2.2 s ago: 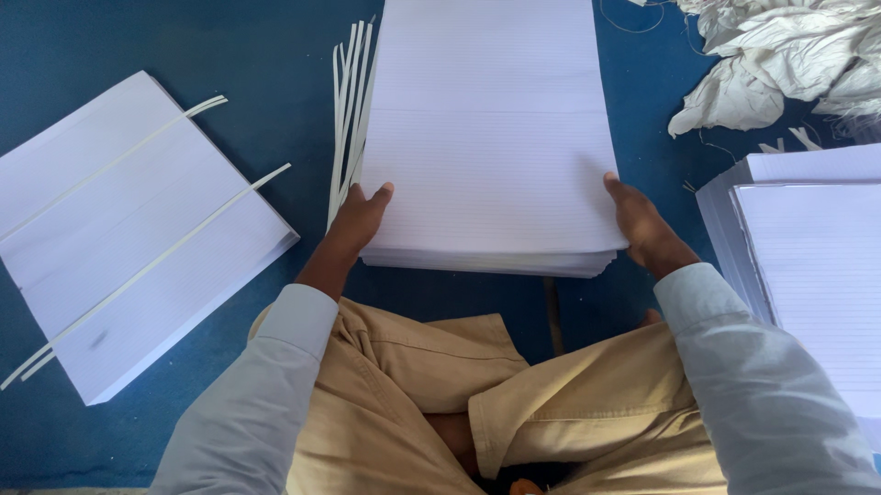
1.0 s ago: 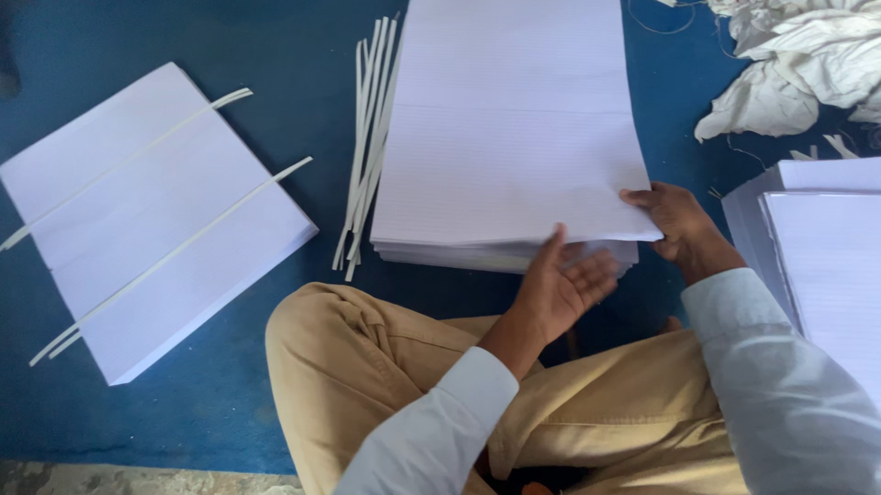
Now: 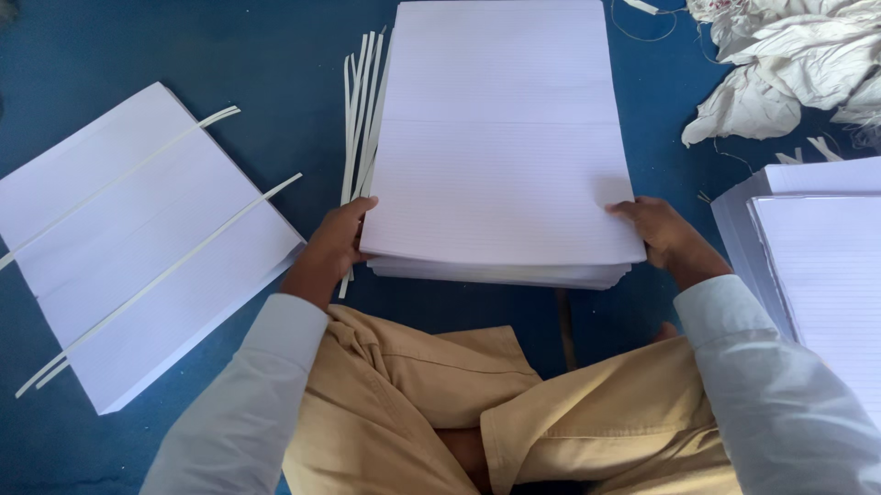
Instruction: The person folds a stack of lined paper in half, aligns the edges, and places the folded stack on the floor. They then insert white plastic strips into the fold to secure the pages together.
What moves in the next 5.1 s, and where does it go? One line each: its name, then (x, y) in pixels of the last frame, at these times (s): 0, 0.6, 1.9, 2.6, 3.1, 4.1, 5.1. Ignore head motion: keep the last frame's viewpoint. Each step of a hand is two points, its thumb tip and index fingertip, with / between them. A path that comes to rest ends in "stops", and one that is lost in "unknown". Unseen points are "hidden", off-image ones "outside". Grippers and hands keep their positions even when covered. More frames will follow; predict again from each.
left hand: (370, 198)/(379, 212) (394, 189)/(391, 205) (397, 116)/(391, 116) (407, 90)/(398, 110) (411, 91)/(391, 97) (413, 80)/(400, 85) (416, 81)/(399, 80)
right hand: (609, 204)/(612, 208) (604, 195)/(612, 208) (575, 109)/(602, 105) (574, 105)/(596, 107) (564, 94)/(581, 84) (562, 98)/(584, 105) (560, 100)/(578, 99)

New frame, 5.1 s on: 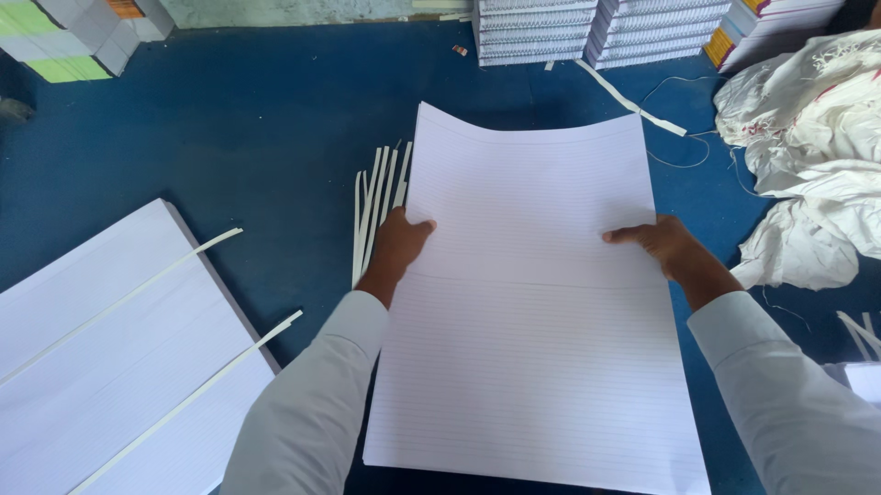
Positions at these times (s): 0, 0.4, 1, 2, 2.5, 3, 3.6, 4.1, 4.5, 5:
sheaf of lined paper: (530, 283) (525, 284) (528, 292) (599, 217) (582, 235) (576, 227) (566, 226) (565, 216) stops
left hand: (434, 220)/(413, 213) (433, 227)/(420, 222) (435, 230)/(422, 220) (417, 149)/(382, 123) (387, 223)/(343, 182) (384, 204)/(349, 185) (363, 199)/(332, 186) (380, 175)/(347, 188) (397, 212)/(366, 192) (396, 217)/(362, 190)
right hand: (603, 239)/(623, 230) (602, 231)/(624, 225) (610, 237)/(634, 224) (799, 136)/(838, 78) (782, 203)/(826, 146) (761, 207)/(789, 158) (769, 196)/(762, 171) (780, 196)/(809, 144) (754, 198)/(768, 166) (755, 215)/(771, 180)

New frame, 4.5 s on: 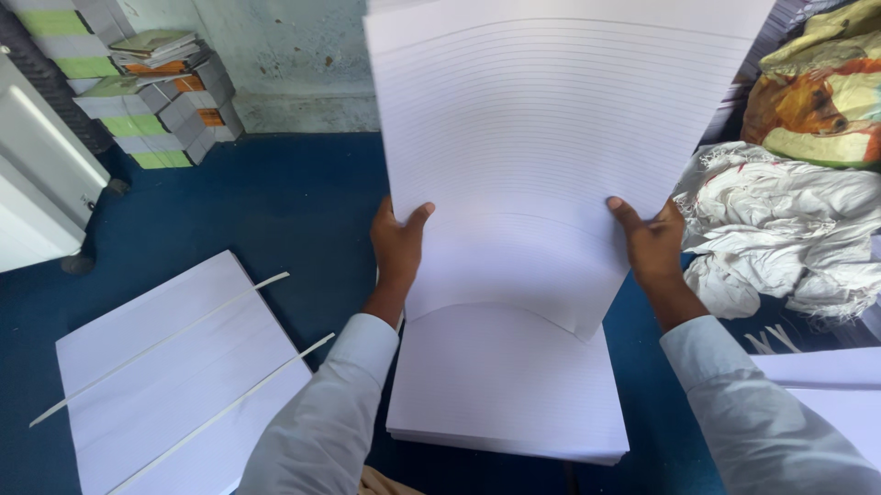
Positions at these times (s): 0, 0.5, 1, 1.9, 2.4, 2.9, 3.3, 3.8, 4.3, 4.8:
sheaf of lined paper: (520, 206) (520, 205) (521, 206) (528, 205) (528, 203) (531, 216) (525, 274) (515, 318) stops
left hand: (431, 204)/(414, 197) (431, 205)/(411, 197) (426, 207)/(409, 197) (438, 209)/(420, 208) (439, 215)/(422, 210) (436, 202)/(423, 199) (445, 246)/(433, 247) (442, 287)/(431, 291) (436, 279)/(421, 295) (435, 290)/(414, 291)
right hand: (612, 200)/(622, 189) (609, 204)/(621, 193) (610, 209)/(625, 196) (606, 211)/(630, 192) (608, 217)/(625, 205) (619, 200)/(631, 189) (598, 241)/(602, 237) (577, 293)/(599, 297) (587, 277)/(592, 300) (582, 286)/(603, 303)

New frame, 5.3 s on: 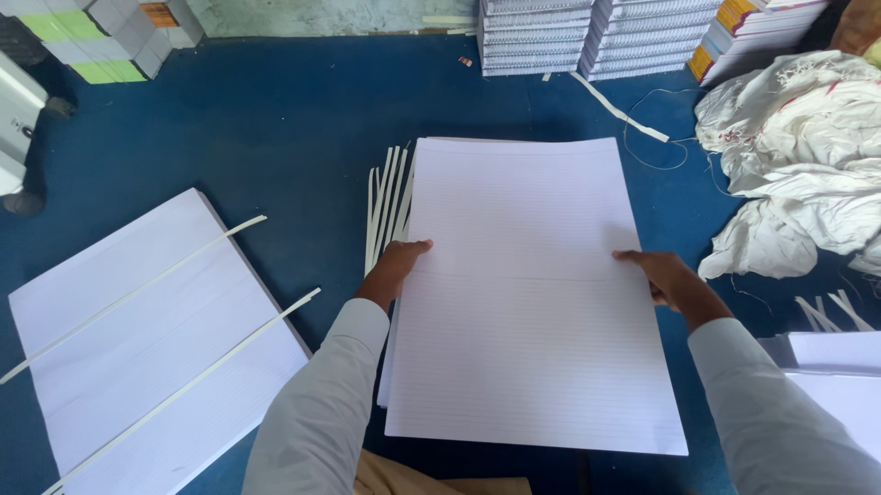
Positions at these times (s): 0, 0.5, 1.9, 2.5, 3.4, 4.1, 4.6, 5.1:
left hand: (431, 239)/(420, 251) (425, 258)/(416, 274) (411, 288)/(402, 275) (422, 237)/(407, 245) (420, 232)/(410, 236) (416, 246)/(412, 253) (412, 252)/(402, 242) (407, 291)/(408, 305)
right hand: (614, 256)/(629, 273) (628, 282)/(634, 282) (618, 290)/(641, 286) (619, 243)/(628, 260) (613, 230)/(627, 248) (628, 255)/(632, 266) (621, 260)/(631, 268) (625, 273)/(634, 287)

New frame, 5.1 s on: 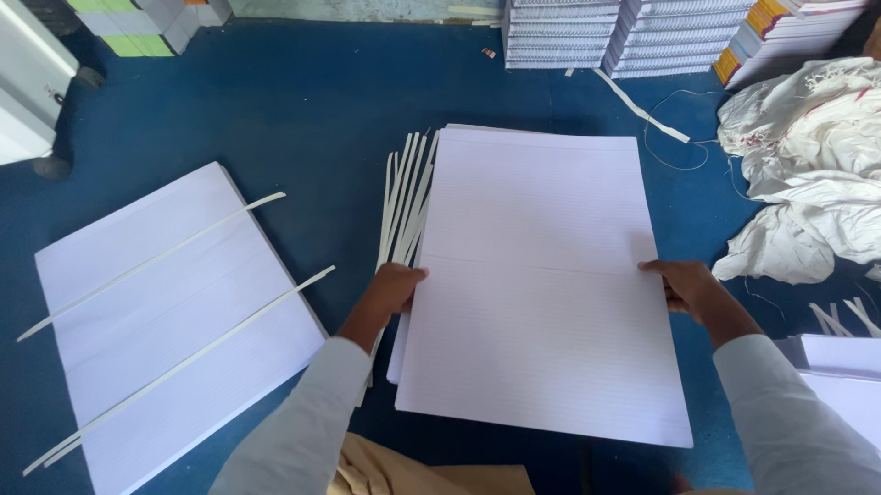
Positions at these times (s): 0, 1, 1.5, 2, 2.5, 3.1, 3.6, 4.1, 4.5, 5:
sheaf of lined paper: (540, 268) (545, 271) (544, 268) (546, 270) (544, 270) (548, 275) (529, 272) (389, 261) (263, 269) (166, 293)
left hand: (426, 269)/(425, 284) (429, 420)/(425, 334) (439, 435)/(418, 336) (436, 297)/(432, 306) (433, 261)/(429, 272) (438, 263)/(435, 265) (415, 258)/(414, 259) (266, 270)/(272, 266) (128, 304)/(136, 299) (20, 346)/(27, 342)
right hand: (640, 267)/(648, 282) (639, 283)/(655, 293) (641, 279)/(658, 292) (652, 268)/(651, 286) (648, 277)/(655, 280) (659, 267)/(666, 266) (632, 248)/(639, 241) (484, 208)/(492, 205) (347, 198)/(361, 193) (245, 214)/(262, 201)

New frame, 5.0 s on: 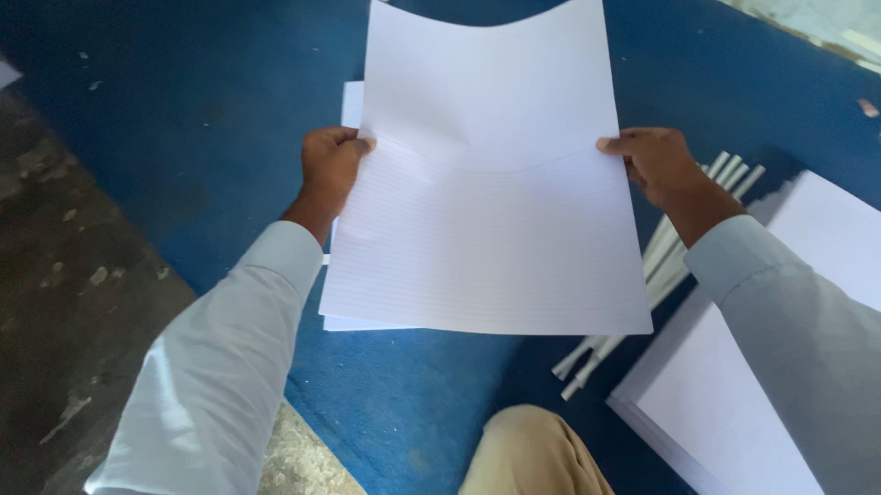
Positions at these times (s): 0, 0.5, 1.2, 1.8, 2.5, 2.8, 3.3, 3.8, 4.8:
sheaf of lined paper: (487, 170) (459, 172) stops
left hand: (370, 140)/(369, 139) (359, 145)/(359, 142) (355, 160)/(353, 161) (360, 163)/(360, 169) (359, 163)/(359, 169) (359, 163)/(360, 170) (354, 162)/(355, 168) (361, 166)/(353, 169) (369, 131)/(362, 155)
right hand: (604, 145)/(613, 140) (555, 145)/(567, 139) (552, 162)/(559, 161) (555, 163)/(562, 165) (553, 164)/(561, 166) (554, 162)/(562, 165) (551, 160)/(557, 165) (552, 164)/(563, 169) (570, 115)/(568, 171)

